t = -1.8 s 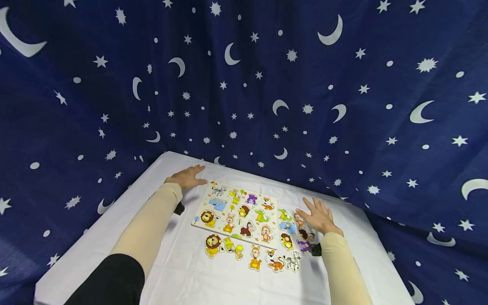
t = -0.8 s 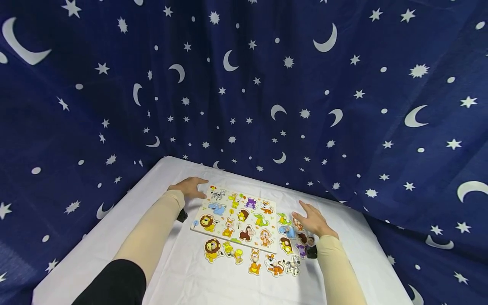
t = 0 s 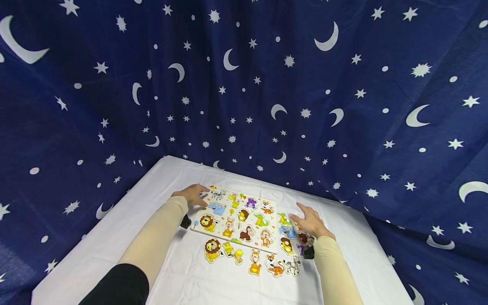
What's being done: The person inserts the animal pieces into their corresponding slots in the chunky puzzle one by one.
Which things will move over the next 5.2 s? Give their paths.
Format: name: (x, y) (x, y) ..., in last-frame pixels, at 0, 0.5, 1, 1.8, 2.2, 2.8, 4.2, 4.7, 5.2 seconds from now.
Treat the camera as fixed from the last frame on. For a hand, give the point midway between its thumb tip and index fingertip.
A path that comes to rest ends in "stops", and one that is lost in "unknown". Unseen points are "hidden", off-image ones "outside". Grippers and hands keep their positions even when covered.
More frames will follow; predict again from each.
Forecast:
right hand: (300, 211) (300, 213) (299, 215) (297, 219) (297, 219) (295, 219) (292, 220) stops

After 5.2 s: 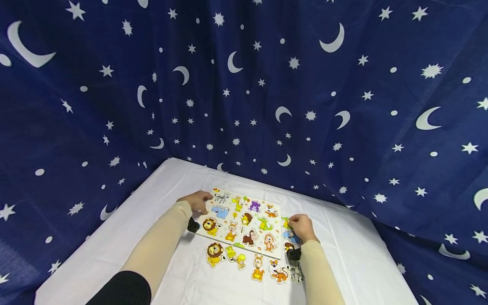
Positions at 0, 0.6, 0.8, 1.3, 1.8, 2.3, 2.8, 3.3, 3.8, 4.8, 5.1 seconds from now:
green crocodile puzzle piece: (287, 223) (287, 223) (286, 223) (286, 223) (287, 223) (287, 223) (287, 223) (284, 223) (280, 224) (276, 225) (275, 225)
right hand: (295, 225) (295, 225) (295, 225) (295, 225) (295, 225) (297, 224) (296, 225) (292, 224) (288, 225) (283, 225) (282, 226)

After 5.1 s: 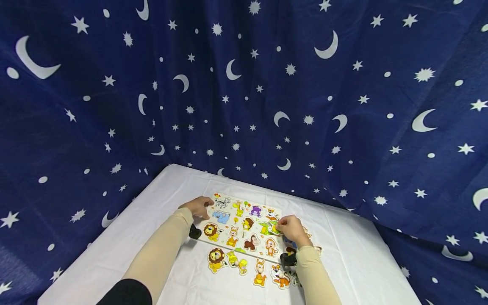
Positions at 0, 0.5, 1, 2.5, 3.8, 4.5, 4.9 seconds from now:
green crocodile puzzle piece: (275, 229) (272, 229) (271, 229) (266, 228) stops
right hand: (282, 230) (279, 230) (278, 231) (272, 231) stops

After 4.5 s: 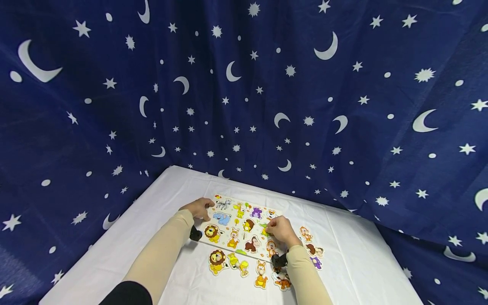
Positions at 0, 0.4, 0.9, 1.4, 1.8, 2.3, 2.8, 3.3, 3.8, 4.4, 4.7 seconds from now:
right hand: (272, 233) (272, 233) (272, 233) (272, 233) (273, 232) (274, 233) (272, 234) (267, 237) (262, 243) (262, 264) (265, 269)

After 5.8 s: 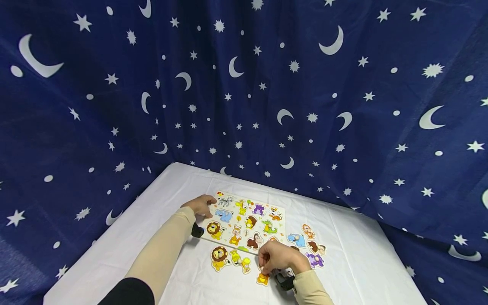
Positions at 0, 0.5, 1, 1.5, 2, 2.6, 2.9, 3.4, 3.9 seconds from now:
orange kangaroo puzzle piece: (263, 274) (263, 274) (263, 275) (262, 273) (261, 270) (259, 265) (257, 261) (254, 258) (251, 256)
right hand: (269, 275) (268, 275) (268, 276) (266, 274) (264, 272) (262, 267) (260, 263) (257, 261) (254, 259)

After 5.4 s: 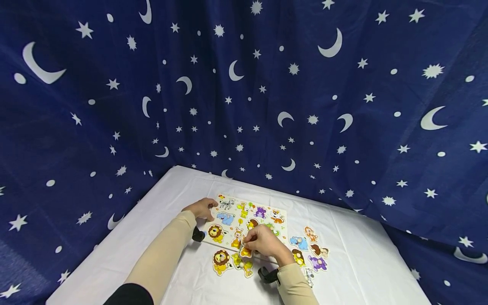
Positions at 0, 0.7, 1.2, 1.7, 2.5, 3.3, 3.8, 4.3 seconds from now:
orange kangaroo puzzle piece: (246, 248) (243, 243) (240, 241) stops
right hand: (250, 250) (247, 245) (245, 242) (243, 240) stops

